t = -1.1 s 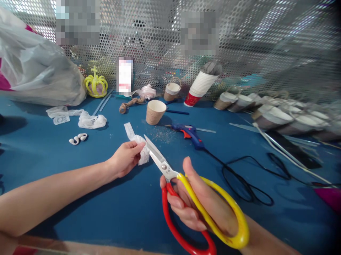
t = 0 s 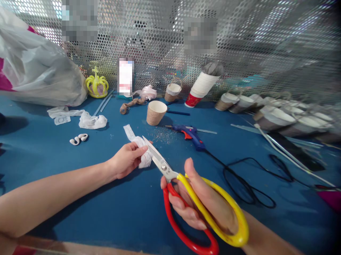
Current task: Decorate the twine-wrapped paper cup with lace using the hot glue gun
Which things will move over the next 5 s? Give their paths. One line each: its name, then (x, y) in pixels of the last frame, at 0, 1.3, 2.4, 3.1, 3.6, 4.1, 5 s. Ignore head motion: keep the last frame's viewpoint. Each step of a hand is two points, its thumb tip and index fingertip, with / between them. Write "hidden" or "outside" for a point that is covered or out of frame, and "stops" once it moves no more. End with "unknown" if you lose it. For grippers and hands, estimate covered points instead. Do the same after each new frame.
left hand: (153, 146)/(153, 144) (145, 138)/(147, 144) (150, 144)/(151, 145) (148, 146)/(149, 138) (151, 143)/(150, 142) (147, 139)/(151, 142) (148, 142)/(149, 145)

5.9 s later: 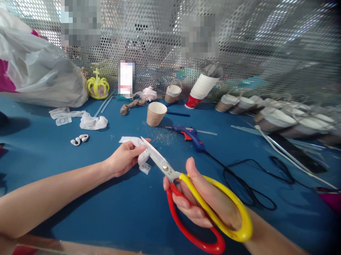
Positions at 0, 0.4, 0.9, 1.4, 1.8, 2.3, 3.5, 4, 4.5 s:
left hand: (149, 146)/(151, 142) (147, 146)/(150, 140) (152, 148)/(154, 143) (153, 151)/(153, 145) (145, 133)/(152, 143) (148, 138)/(151, 139) (149, 139)/(152, 135) stops
right hand: (184, 156)/(167, 187) (186, 157)/(169, 189) (183, 155)/(166, 186) (175, 159)/(165, 186) (178, 160)/(165, 185) (178, 162)/(164, 187) (186, 163)/(164, 187) (182, 162)/(163, 189) (190, 164)/(163, 189)

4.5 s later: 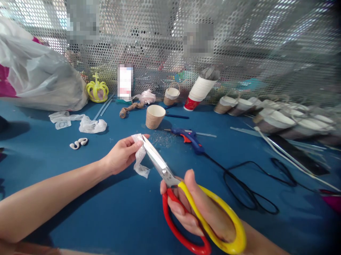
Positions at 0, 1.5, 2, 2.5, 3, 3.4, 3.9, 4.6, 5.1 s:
right hand: (188, 168)/(162, 192) (183, 165)/(163, 192) (176, 165)/(160, 190) (178, 170)/(159, 191) (192, 172)/(161, 189) (193, 169)/(163, 191) (195, 171)/(164, 192) (190, 168)/(163, 191) (194, 165)/(163, 190)

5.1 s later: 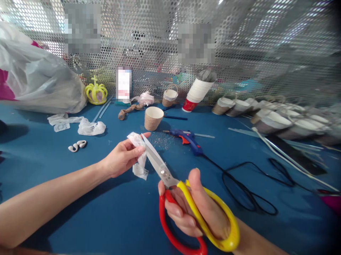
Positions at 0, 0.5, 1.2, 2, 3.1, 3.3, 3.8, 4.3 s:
red and yellow scissors: (173, 186) (174, 188) (172, 187) (174, 186) (176, 190) (175, 188) (179, 187) (182, 186)
left hand: (147, 148)/(150, 134) (149, 149)/(152, 137) (146, 142)/(152, 143) (148, 147)/(157, 145) (145, 140)/(145, 150) (143, 143)/(141, 156) (148, 148)/(138, 166) (148, 149)/(143, 164)
right hand: (192, 167)/(161, 192) (185, 168)/(163, 196) (191, 176)/(161, 193) (193, 174)/(161, 191) (189, 177)/(163, 195) (196, 178)/(161, 192) (196, 171)/(165, 192) (187, 169)/(168, 192)

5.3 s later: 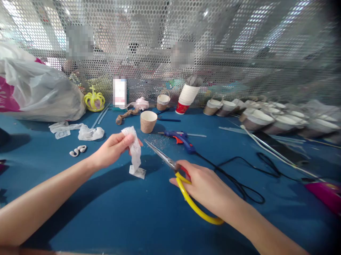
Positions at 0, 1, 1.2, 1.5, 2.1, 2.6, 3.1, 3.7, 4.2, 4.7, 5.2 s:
red and yellow scissors: (179, 172) (179, 182) stops
white lace strip: (135, 152) (133, 152) (137, 152) (139, 152) (142, 144) (144, 170) (141, 188) stops
white lace offcut: hidden hidden hidden hidden (113, 138) (123, 146) (109, 137) stops
twine-wrapped paper cup: (148, 122) (148, 122) (148, 122) (148, 122) (148, 122) (148, 122) (148, 122) (144, 122) (140, 130) (139, 135) (139, 137)
blue hot glue gun: (181, 138) (181, 138) (181, 138) (181, 138) (181, 138) (181, 138) (181, 138) (181, 138) (179, 134) (186, 124) (179, 138)
left hand: (135, 135)/(140, 147) (122, 123)/(113, 131) (125, 119)/(113, 129) (123, 124)/(114, 128) (102, 123)/(95, 125) (123, 140)/(124, 136) (140, 146)/(140, 143) (149, 131)/(140, 117) (141, 132)/(136, 126) (139, 132)/(137, 130) (139, 130)/(136, 132)
right hand: (170, 179)/(174, 172) (133, 149)/(134, 154) (136, 148)/(136, 149) (138, 149)/(140, 149) (140, 137)/(142, 140) (139, 167)/(142, 170) (152, 140)/(147, 135) (158, 111)/(156, 117) (180, 143)/(184, 140) (178, 135)/(177, 142) (172, 147)/(180, 156)

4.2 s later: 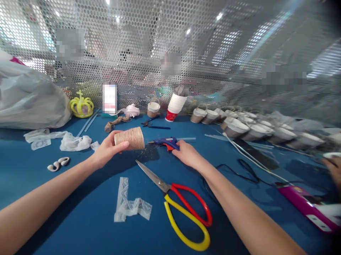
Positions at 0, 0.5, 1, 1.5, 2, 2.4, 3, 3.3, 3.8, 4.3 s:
twine-wrapped paper cup: (129, 140) (128, 144) (128, 146) (128, 146) stops
blue hot glue gun: (168, 143) (175, 136) (168, 149) (167, 149) (168, 149) (167, 148) (166, 148) (168, 147) stops
left hand: (130, 142)/(125, 134) (128, 142)/(126, 138) stops
right hand: (169, 151)/(173, 148) (167, 146)/(167, 153) (161, 158)/(170, 167) (162, 157)/(169, 166) (162, 156)/(173, 167) (162, 156)/(172, 169) (160, 156)/(167, 169) (161, 154)/(167, 166) (163, 153)/(171, 166) (163, 152)/(171, 165)

